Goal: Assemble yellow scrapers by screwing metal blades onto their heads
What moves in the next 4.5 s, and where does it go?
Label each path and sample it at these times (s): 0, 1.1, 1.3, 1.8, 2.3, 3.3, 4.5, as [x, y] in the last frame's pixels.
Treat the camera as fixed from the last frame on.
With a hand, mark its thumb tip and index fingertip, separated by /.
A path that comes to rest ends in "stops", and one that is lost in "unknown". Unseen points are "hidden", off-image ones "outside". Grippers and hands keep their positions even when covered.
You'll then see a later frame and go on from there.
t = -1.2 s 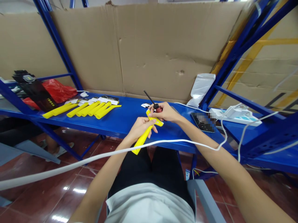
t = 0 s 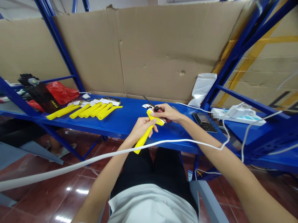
yellow scraper: [149, 130] [149, 128] [151, 125] [152, 118] [152, 116] [137, 117] [141, 119]
red and black screwdriver: [157, 108] [160, 105] [164, 102] [162, 103] [161, 104] [166, 99] [183, 87]
left hand: [159, 119]/[157, 126] [159, 116]/[155, 120] [158, 116]/[152, 112] [153, 123]/[160, 114] [150, 124]/[158, 116] [139, 111]/[137, 99] [145, 111]/[142, 102]
right hand: [150, 116]/[154, 115] [153, 113]/[155, 113] [155, 109]/[158, 110] [154, 110]/[156, 110] [154, 110]/[155, 111] [157, 99]/[158, 104] [188, 80]/[196, 77]

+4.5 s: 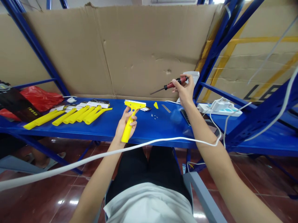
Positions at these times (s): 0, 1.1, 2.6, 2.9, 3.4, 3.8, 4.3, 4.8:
red and black screwdriver: [169, 85] [160, 99] [158, 94] [157, 94] [157, 93] [157, 94] [157, 94] [156, 96]
right hand: [173, 79]/[180, 75] [156, 94]/[159, 82] [162, 88]/[169, 75] [161, 89]/[168, 75] [161, 89]/[168, 75] [161, 89]/[168, 75] [160, 90]/[168, 76] [158, 93]/[166, 77]

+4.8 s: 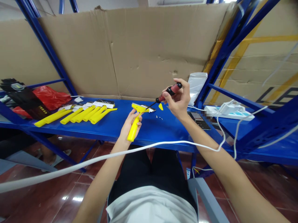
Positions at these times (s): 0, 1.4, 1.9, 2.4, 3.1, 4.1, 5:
yellow scraper: [136, 121] [138, 121] [141, 124] stops
red and black screwdriver: [162, 97] [169, 104] [179, 110] stops
left hand: [138, 113]/[135, 107] [141, 114]/[137, 107] [147, 117]/[142, 109] stops
right hand: [164, 94]/[173, 78] [169, 111]/[183, 87] [177, 115]/[195, 91] [174, 113]/[191, 91] [174, 112]/[192, 93] [175, 114]/[191, 98] [175, 113]/[192, 100]

